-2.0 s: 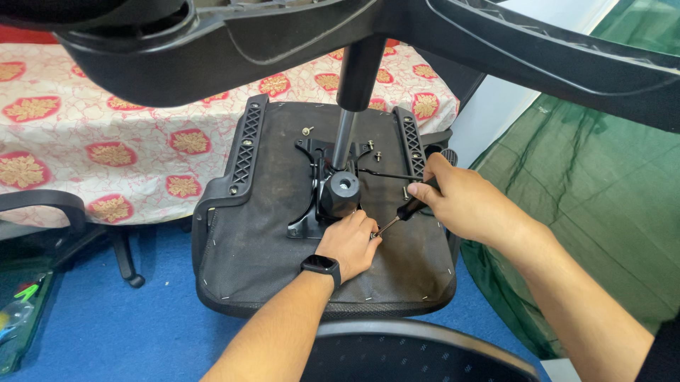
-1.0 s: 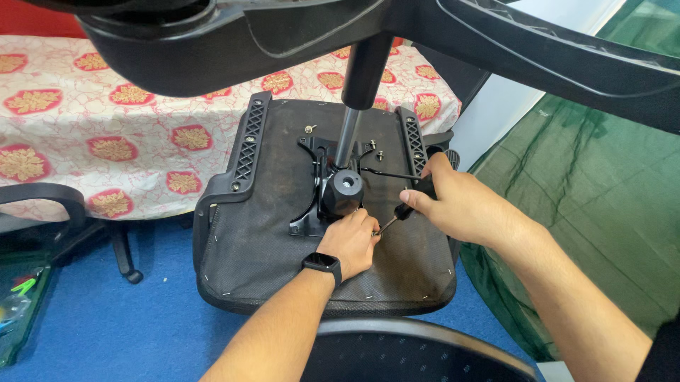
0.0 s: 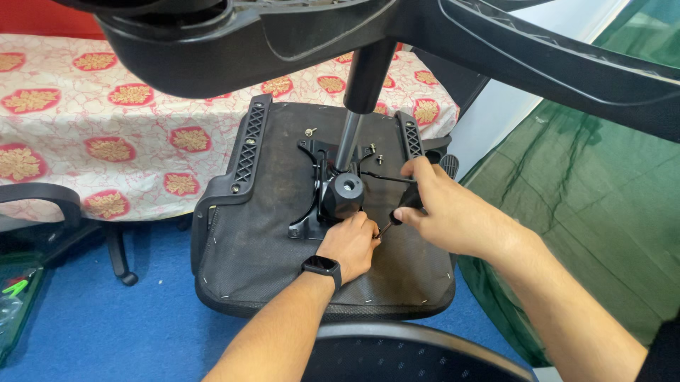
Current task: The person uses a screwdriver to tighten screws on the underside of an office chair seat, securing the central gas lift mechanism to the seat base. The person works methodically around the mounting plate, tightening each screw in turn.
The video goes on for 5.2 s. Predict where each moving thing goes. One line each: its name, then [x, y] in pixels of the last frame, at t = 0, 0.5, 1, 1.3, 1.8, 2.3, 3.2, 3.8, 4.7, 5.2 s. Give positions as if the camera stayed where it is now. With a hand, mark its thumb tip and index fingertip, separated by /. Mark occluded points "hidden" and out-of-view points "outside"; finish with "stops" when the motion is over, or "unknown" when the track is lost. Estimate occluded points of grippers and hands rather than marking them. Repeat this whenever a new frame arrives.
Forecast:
black-handled screwdriver: [403, 209] [403, 211] [402, 209] [401, 209] [402, 208] [405, 205] [402, 211] [425, 207] [431, 206] [425, 210]
small metal screw with washer: [376, 237] [376, 237] [377, 236] [378, 235] [379, 235] [379, 235] [376, 237] [359, 239] [326, 242] [285, 215]
left hand: [377, 243]/[373, 235] [379, 244]/[372, 234] [377, 241]/[372, 233] [375, 239]/[373, 232] [375, 239]/[372, 234] [378, 241]/[373, 234] [376, 240]/[370, 234] [377, 232]/[368, 222] [326, 229]/[327, 225] [289, 211]/[275, 186]
right hand: [399, 212]/[405, 173] [401, 199]/[419, 175] [406, 197]/[422, 176] [420, 214]/[395, 200] [411, 215]/[392, 190] [390, 206]/[415, 168] [404, 201]/[409, 185] [450, 194]/[449, 187] [458, 192]/[457, 189] [451, 198]/[449, 197]

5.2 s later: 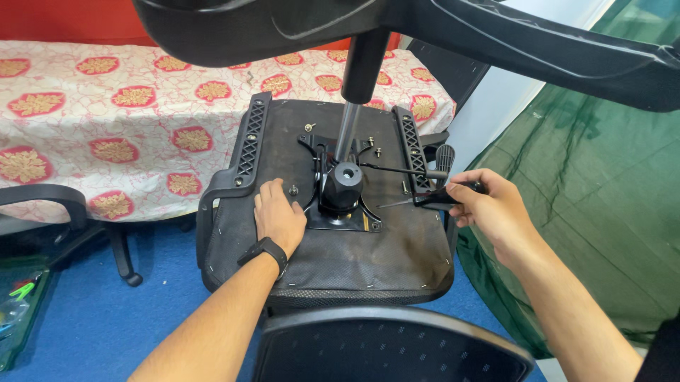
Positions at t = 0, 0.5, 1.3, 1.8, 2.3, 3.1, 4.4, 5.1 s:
black-handled screwdriver: [428, 198] [429, 207] [408, 240] [407, 243] [442, 217] [427, 195] [325, 208] [319, 206]
left hand: [295, 204]/[281, 180] [306, 213]/[290, 194] [277, 196]/[267, 185] [264, 200]/[226, 168] [288, 212]/[243, 193] [282, 220]/[261, 210] [297, 224]/[301, 230] [296, 225]/[300, 228]
right hand: [452, 186]/[451, 184] [460, 207]/[453, 209] [404, 270]/[416, 253] [409, 285]/[420, 244] [445, 255]/[459, 219] [441, 208]/[445, 205] [324, 203]/[335, 179] [320, 199]/[330, 174]

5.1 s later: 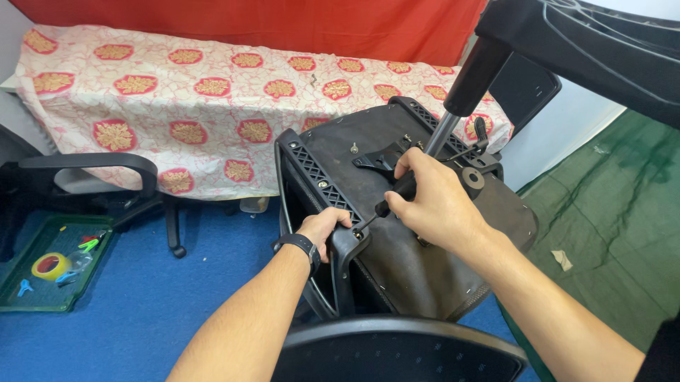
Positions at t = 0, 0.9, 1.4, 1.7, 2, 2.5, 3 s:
black-handled screwdriver: [388, 205] [382, 198] [380, 198] [376, 200] [378, 201] [388, 205] [417, 206]
left hand: [347, 222]/[348, 225] [345, 218]/[345, 220] [344, 217]/[345, 220] [343, 216]/[347, 219] [343, 217]/[347, 222] [347, 221]/[346, 228] [381, 231]/[360, 248]
right hand: [391, 198]/[403, 176] [378, 192]/[393, 167] [380, 191]/[393, 168] [369, 187]/[400, 168] [373, 202]/[384, 180] [387, 196]/[406, 178] [419, 194]/[426, 173]

